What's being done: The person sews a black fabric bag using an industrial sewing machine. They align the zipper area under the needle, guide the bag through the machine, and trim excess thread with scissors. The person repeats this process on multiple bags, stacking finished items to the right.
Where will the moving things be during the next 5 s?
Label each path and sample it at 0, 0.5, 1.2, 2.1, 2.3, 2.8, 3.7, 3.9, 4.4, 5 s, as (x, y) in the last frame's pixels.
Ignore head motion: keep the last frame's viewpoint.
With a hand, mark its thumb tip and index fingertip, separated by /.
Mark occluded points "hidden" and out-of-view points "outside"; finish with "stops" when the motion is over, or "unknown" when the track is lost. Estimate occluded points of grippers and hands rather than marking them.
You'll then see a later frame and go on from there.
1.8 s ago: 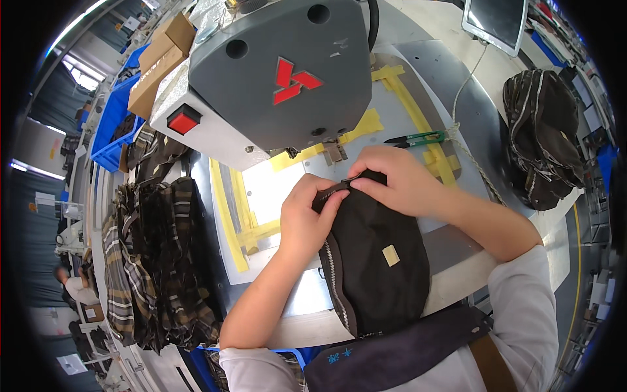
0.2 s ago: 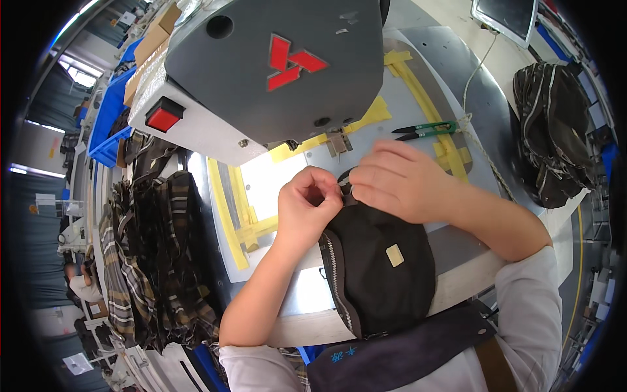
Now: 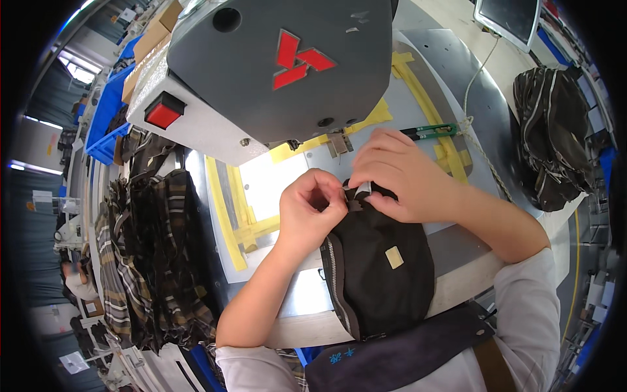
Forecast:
left hand: (340, 195)/(337, 190) (347, 197)/(343, 188) (350, 191)/(349, 184) (348, 203)/(345, 194) (348, 209)/(342, 204) (351, 218)/(356, 209) (354, 208)/(352, 195) (351, 206)/(352, 194) (360, 196)/(352, 191) (358, 198)/(354, 191)
right hand: (372, 199)/(362, 187) (377, 198)/(369, 190) (367, 196)/(369, 193) (372, 205)/(370, 201) (376, 212)/(374, 209) (374, 202)/(377, 196) (374, 206)/(369, 200) (372, 205)/(368, 196) (374, 189)/(372, 177) (379, 204)/(382, 196)

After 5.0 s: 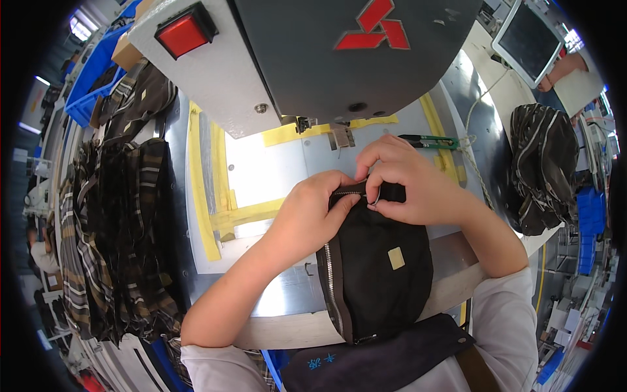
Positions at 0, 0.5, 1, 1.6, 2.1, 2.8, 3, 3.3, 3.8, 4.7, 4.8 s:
black zippered fabric bag: (375, 261) (372, 260) (371, 265) (369, 268) (368, 259) (366, 260) (365, 258) (366, 260) (366, 259) (361, 229) (361, 227)
left hand: (354, 197)/(349, 188) (352, 199)/(346, 187) (349, 211)/(346, 205) (343, 214)/(356, 200) (353, 206)/(345, 197) (357, 212)/(342, 208) (356, 204)/(343, 205) (350, 207)/(338, 204) (350, 197)/(343, 198) (326, 139)/(317, 139) (324, 137)/(315, 136)
right hand: (375, 206)/(382, 198) (368, 195)/(373, 185) (378, 220)/(384, 220) (378, 223)/(386, 227) (365, 199)/(368, 187) (364, 199)/(367, 194) (364, 197)/(367, 190) (361, 193)/(365, 188) (361, 194)/(366, 188) (351, 137)/(355, 135) (351, 134)/(355, 133)

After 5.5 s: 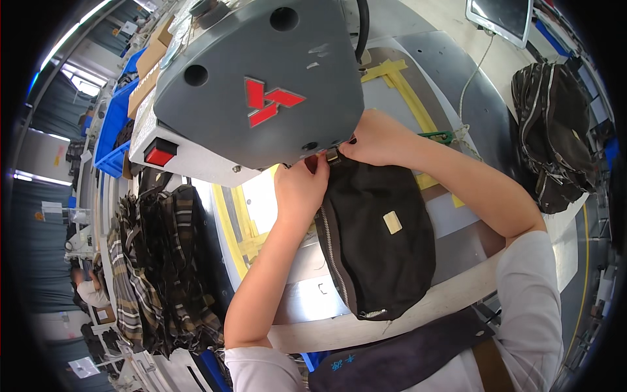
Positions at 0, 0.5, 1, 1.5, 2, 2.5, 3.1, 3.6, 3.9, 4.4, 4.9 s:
left hand: (321, 158)/(315, 155) (318, 179)/(334, 165) (316, 189)/(334, 167) (316, 190)/(334, 167) (334, 188)/(337, 165) (351, 191)/(342, 161) (347, 196)/(340, 164) (338, 199)/(337, 168) stops
right hand: (346, 148)/(350, 146) (345, 153)/(351, 151) (345, 148)/(354, 149) (346, 150)/(353, 150) (345, 147)/(348, 138) (347, 143)/(350, 138) (360, 165)/(357, 157) (361, 173)/(355, 162) (363, 174)/(359, 164) stops

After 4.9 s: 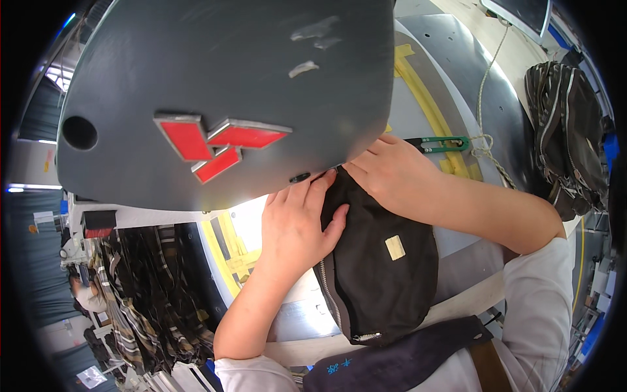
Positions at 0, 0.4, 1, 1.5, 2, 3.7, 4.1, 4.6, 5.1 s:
black zippered fabric bag: (377, 257) (376, 257) (375, 257) (377, 254) (375, 248) (376, 254) (375, 251) (375, 247) (389, 249)
left hand: (335, 209)/(331, 176) (337, 209)/(330, 176) (336, 210)/(331, 175) (334, 209)/(328, 174) (332, 201)/(324, 169) (333, 210)/(326, 175) (332, 204)/(324, 169) (332, 197)/(322, 165) (352, 197)/(344, 167)
right hand: (367, 178)/(362, 165) (368, 179)/(362, 167) (367, 179)/(364, 169) (366, 175)/(365, 166) (365, 167)/(356, 152) (369, 177)/(360, 160) (368, 172)/(361, 159) (368, 167)/(356, 150) (379, 164)/(364, 149)

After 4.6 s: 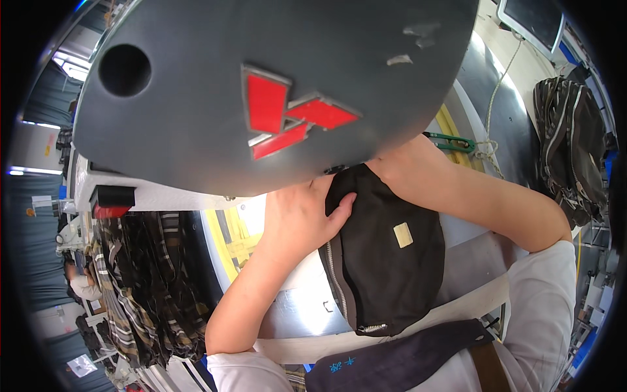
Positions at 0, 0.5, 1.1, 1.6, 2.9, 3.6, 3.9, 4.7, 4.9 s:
black zippered fabric bag: (384, 247) (397, 249) (387, 302) (386, 298) (381, 316) (373, 313) (371, 316) stops
green thread snips: (449, 142) (449, 142) (449, 142) (423, 182) (456, 202) stops
left hand: (344, 195)/(336, 162) (364, 196)/(359, 165) (358, 255)/(353, 243) (359, 250)/(354, 242) (369, 261)/(361, 255) (358, 270)/(353, 259) (352, 275)/(351, 261) (358, 275)/(354, 266) (354, 272)/(349, 262)
right hand: (380, 167)/(370, 150) (392, 165)/(378, 149) (442, 190)/(436, 170) (422, 187)/(426, 168) (383, 250)/(386, 246) (379, 243)/(378, 243) (380, 246)/(377, 248) (376, 266)/(381, 259) (377, 255)/(378, 256)

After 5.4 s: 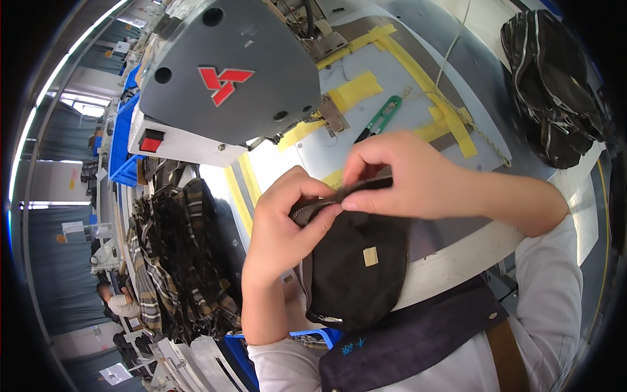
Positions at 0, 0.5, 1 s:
black zippered fabric bag: (354, 253) (354, 265) (356, 270)
left hand: (334, 213)/(328, 198) (335, 229)/(326, 227) (329, 221)/(335, 202)
right hand: (351, 204)/(353, 195) (373, 235)/(377, 234) (379, 234)/(379, 232)

